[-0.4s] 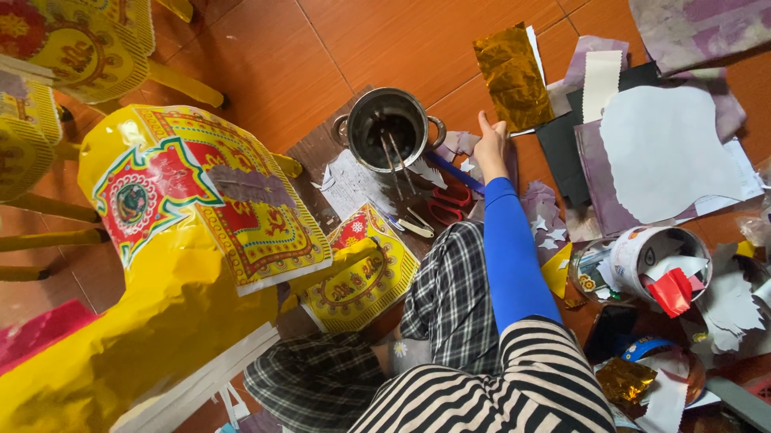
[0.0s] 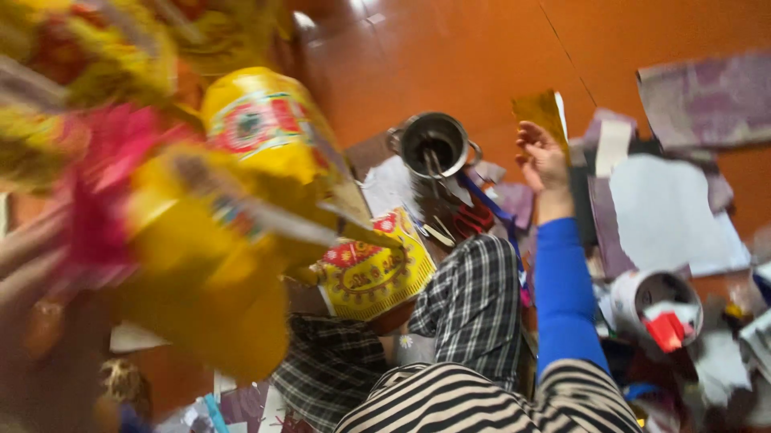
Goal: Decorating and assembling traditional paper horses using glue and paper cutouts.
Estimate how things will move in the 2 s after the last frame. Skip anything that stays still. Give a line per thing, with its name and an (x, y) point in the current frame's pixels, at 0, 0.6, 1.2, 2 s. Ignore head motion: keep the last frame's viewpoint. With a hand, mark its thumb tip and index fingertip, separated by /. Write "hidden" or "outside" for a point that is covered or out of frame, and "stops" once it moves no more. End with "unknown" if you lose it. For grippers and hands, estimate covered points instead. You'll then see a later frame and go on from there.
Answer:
yellow paper horse with pink ears: hidden (230, 378) (248, 374) (242, 367)
right hand: (525, 143)/(525, 125) (310, 278)/(240, 334) (266, 297)/(183, 307) (306, 267)/(227, 301)

